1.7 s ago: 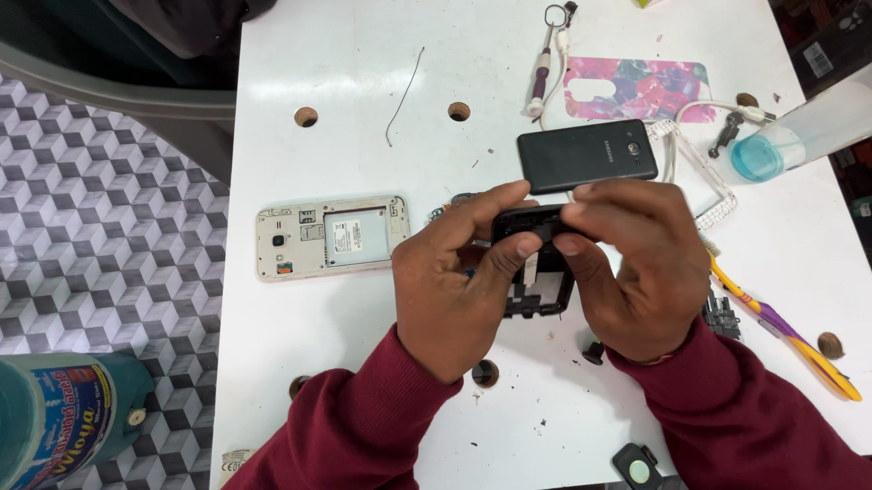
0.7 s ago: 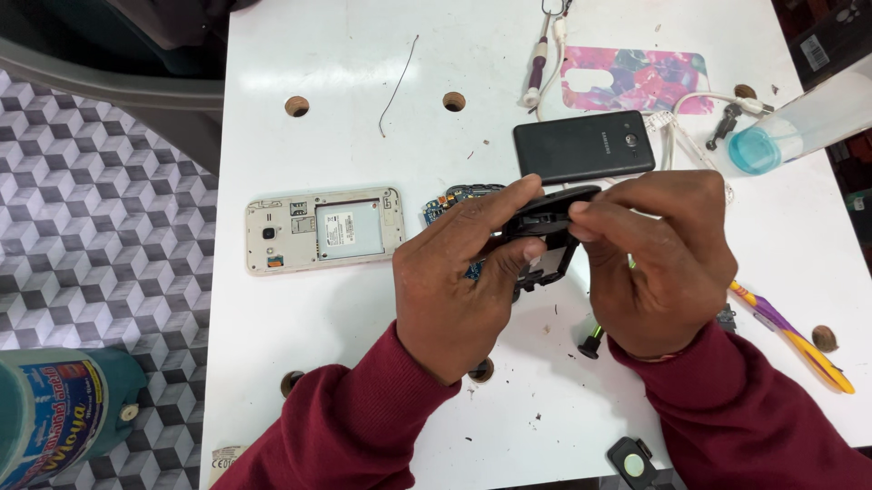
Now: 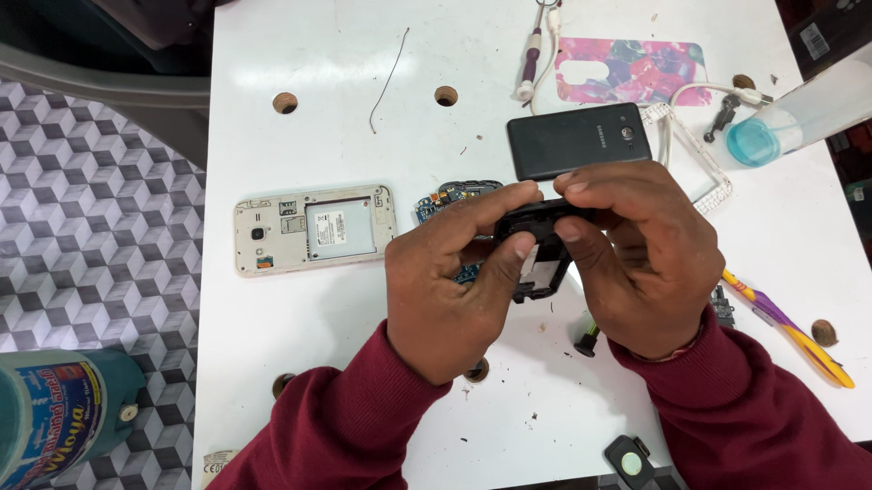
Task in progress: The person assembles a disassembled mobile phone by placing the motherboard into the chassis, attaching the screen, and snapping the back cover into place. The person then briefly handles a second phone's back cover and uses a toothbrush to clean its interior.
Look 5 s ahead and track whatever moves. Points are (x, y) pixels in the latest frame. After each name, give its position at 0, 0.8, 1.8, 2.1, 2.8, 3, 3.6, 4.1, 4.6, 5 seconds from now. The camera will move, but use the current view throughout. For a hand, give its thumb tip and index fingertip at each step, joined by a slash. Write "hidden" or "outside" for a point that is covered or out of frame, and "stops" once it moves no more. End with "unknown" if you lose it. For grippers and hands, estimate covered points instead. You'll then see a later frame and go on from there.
black plastic phone chassis: (542, 252) (546, 271) (362, 158) (379, 161) (388, 169) (390, 170) (386, 171) (384, 169) (385, 168) (401, 175)
phone screen assembly with blue motherboard: (455, 210) (455, 210) (455, 210) (468, 257) (471, 255) (467, 256) (461, 256) (460, 260) (484, 264) (510, 240)
left hand: (534, 235)/(529, 187) (551, 258)/(539, 208) (340, 123)/(310, 110) (359, 126)/(330, 108) (369, 134)/(343, 116) (373, 134)/(344, 120) (373, 137)/(347, 121) (372, 138)/(345, 121) (373, 136)/(346, 117) (393, 139)/(364, 112)
right hand: (558, 215)/(582, 183) (560, 230)/(571, 214) (464, 336)/(454, 215) (484, 334)/(463, 194) (478, 335)/(473, 195) (472, 334)/(470, 195) (475, 344)/(473, 213) (466, 283)/(475, 187) (481, 289)/(507, 177) (507, 231)/(546, 149)

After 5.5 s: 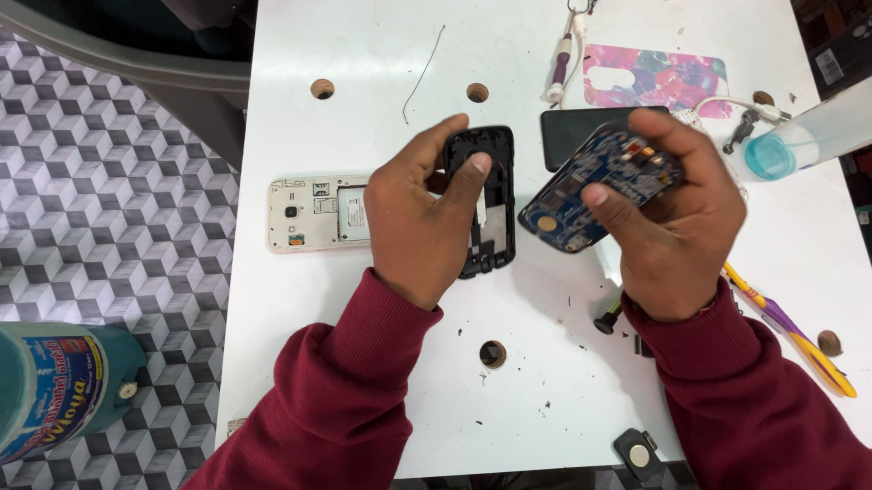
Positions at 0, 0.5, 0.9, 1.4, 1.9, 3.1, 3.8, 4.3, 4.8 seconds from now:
black plastic phone chassis: (484, 201) (499, 239) (530, 262) (538, 266) (539, 263) (542, 259) (520, 269) (514, 308) (537, 326)
phone screen assembly with blue motherboard: (599, 188) (623, 167) (602, 191) (586, 217) (570, 220) (577, 217) (544, 232) (528, 239) (539, 258)
left hand: (482, 159)/(463, 116) (492, 187)/(490, 159) (502, 205)/(521, 188) (499, 207)/(529, 191) (493, 206)/(528, 192) (497, 200)/(530, 182) (478, 192)/(515, 175) (492, 191)/(507, 179) (505, 209)/(523, 198)
right hand: (587, 183)/(631, 121) (623, 174)/(682, 132) (594, 203)/(662, 166) (573, 206)/(624, 196) (566, 211)/(602, 208) (579, 208)/(632, 221) (556, 229)/(572, 247) (546, 268)/(528, 254) (552, 304)/(518, 264)

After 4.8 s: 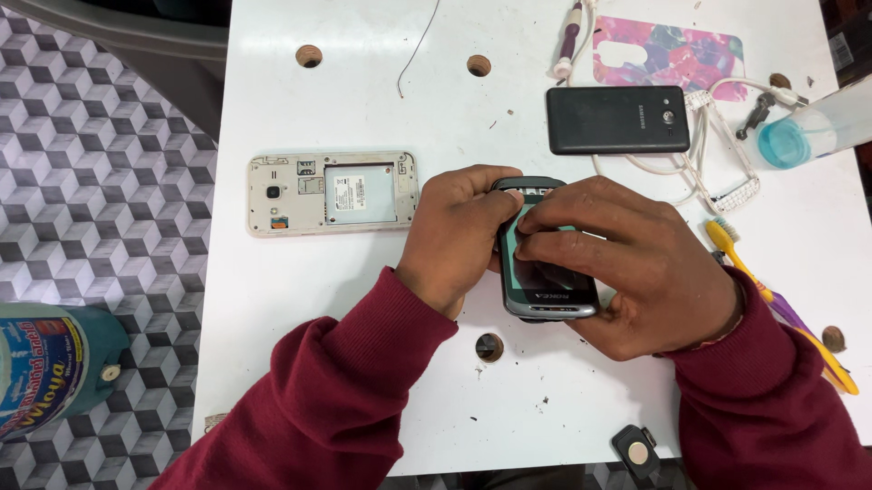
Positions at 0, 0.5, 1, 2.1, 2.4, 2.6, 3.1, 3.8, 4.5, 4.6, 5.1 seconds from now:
black plastic phone chassis: (540, 318) (530, 310) (526, 254) (513, 226) (512, 222) (508, 218) (510, 204) (499, 192) (504, 186) (506, 185) (524, 176)
phone screen assembly with blue motherboard: (545, 248) (539, 242) (528, 242) (519, 222) (516, 215) (511, 212) (513, 200) (499, 188) (504, 183) (507, 185) (525, 179)
left hand: (511, 196)/(529, 185) (507, 190)/(519, 176) (496, 189)/(506, 172) (483, 174)/(481, 152) (477, 176)/(478, 148) (477, 163)/(473, 128) (492, 167)/(476, 135) (470, 154)/(441, 114) (499, 149)/(490, 110) (495, 146)/(488, 116) (504, 152)/(477, 203)
right hand: (557, 297)/(525, 254) (571, 292)/(529, 240) (591, 298)/(522, 246) (552, 287)/(516, 243) (558, 283)/(516, 247) (543, 293)/(508, 246) (535, 236)/(523, 203) (527, 261)/(507, 195) (535, 266)/(545, 148) (534, 258)/(562, 118) (533, 243)/(587, 119)

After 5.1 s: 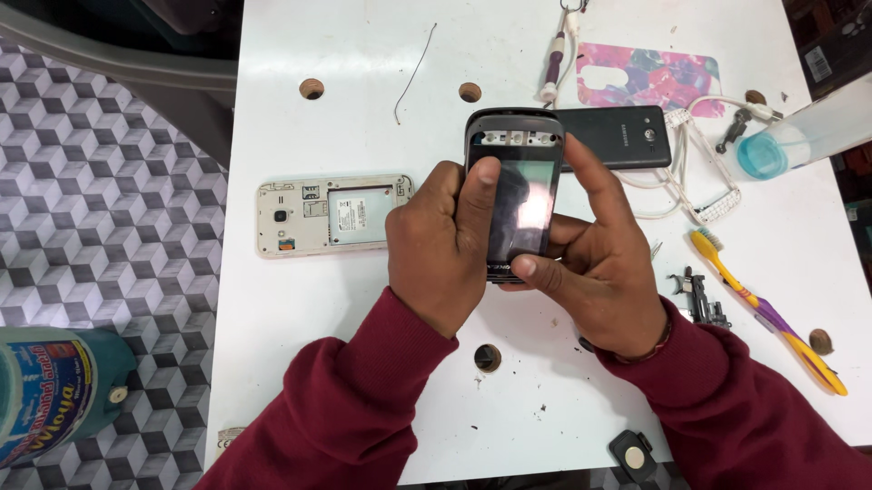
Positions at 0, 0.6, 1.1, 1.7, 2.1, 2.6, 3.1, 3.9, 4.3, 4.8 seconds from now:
black plastic phone chassis: (512, 195) (507, 177) (515, 184) (523, 187) (586, 249) (565, 224) (553, 153) (536, 145) (553, 143) (529, 146)
phone screen assembly with blue motherboard: (514, 197) (509, 184) (517, 192) (525, 197) (532, 190) (540, 181) (549, 171) (538, 156) (560, 176) (542, 198)
black phone back cover: hidden hidden hidden hidden (582, 218) (556, 213) hidden hidden hidden hidden
left hand: (492, 173)/(469, 221) (507, 174)/(494, 166) (513, 180)/(494, 165) (524, 190)/(495, 190) (562, 260)/(565, 269) (541, 232)/(575, 213) (501, 179)/(494, 133) (483, 169)/(456, 110) (511, 189)/(482, 116) (463, 168)/(478, 151)
right hand: (523, 257)/(569, 140) (532, 229)/(547, 140) (543, 216)/(536, 173) (534, 232)/(535, 181) (563, 217)/(578, 153) (556, 212)/(563, 172) (613, 170)/(589, 152) (576, 179)/(612, 121) (581, 182)/(626, 157) (575, 188)/(610, 167)

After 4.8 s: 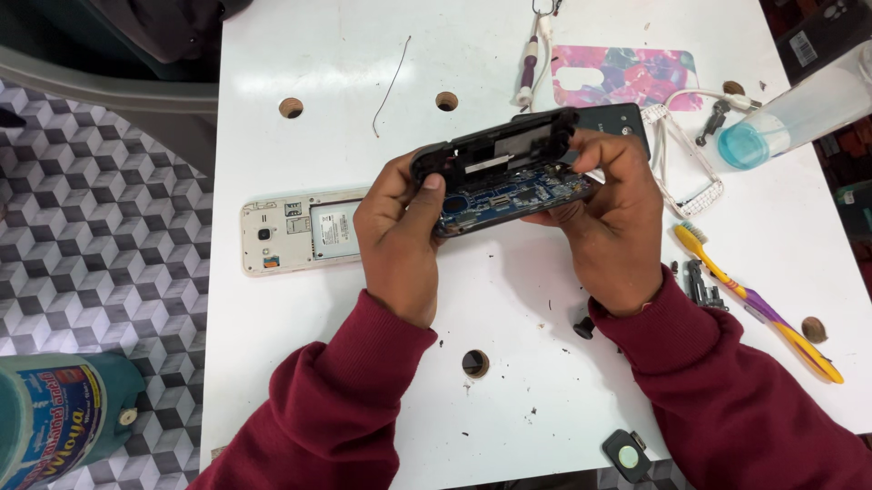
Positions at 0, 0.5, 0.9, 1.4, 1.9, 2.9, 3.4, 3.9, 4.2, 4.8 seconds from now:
black plastic phone chassis: (496, 150) (458, 129) (443, 140) (442, 158) (435, 165) (484, 233) (490, 227) (484, 224) (492, 212) (510, 227)
phone screen assembly with blue motherboard: (515, 200) (502, 206) (515, 212) (563, 174) (564, 173) (518, 232) (521, 235) (507, 239) (505, 238) (511, 235)
left hand: (433, 176)/(447, 158) (411, 163)/(423, 153) (395, 153)/(399, 136) (397, 156)/(388, 123) (395, 140)/(404, 132) (471, 192)/(484, 161) (488, 202)/(493, 160) (484, 198)/(477, 166) (486, 195)/(483, 165) (508, 225)/(496, 165)
right hand: (548, 187)/(578, 166) (550, 203)/(578, 189) (559, 194)/(598, 186) (617, 166)/(652, 136) (614, 160)/(646, 133) (544, 199)/(542, 173) (547, 203)/(546, 167) (535, 209)/(539, 171) (529, 212)/(529, 175) (525, 212)/(528, 192)

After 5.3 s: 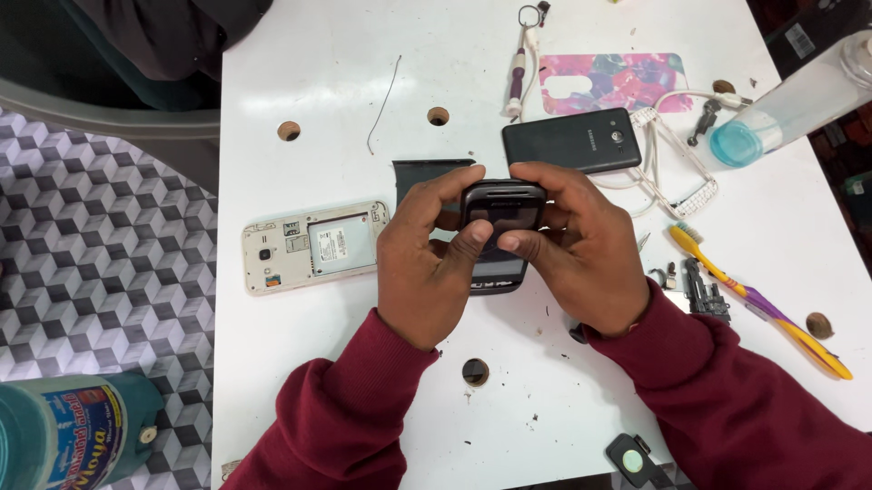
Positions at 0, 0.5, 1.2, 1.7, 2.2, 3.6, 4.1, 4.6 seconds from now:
black plastic phone chassis: (499, 229) (506, 223) (517, 240) (473, 207) (495, 207) (458, 234) (517, 223) (497, 247)
phone screen assembly with blue motherboard: (499, 238) (502, 246) (527, 253) (477, 219) (503, 221) (476, 279) (485, 278) (485, 280)
left hand: (493, 222)/(478, 174) (488, 236)/(482, 211) (509, 254)/(501, 238) (454, 203)/(430, 174) (501, 239)/(477, 179) (468, 203)/(446, 161) (493, 238)/(523, 203) (470, 209)/(523, 210)
right hand: (504, 242)/(516, 172) (520, 248)/(521, 196) (540, 249)/(547, 219) (488, 251)/(512, 168) (509, 234)/(534, 190) (493, 285)/(466, 272) (531, 273)/(482, 248) (532, 279)/(471, 254)

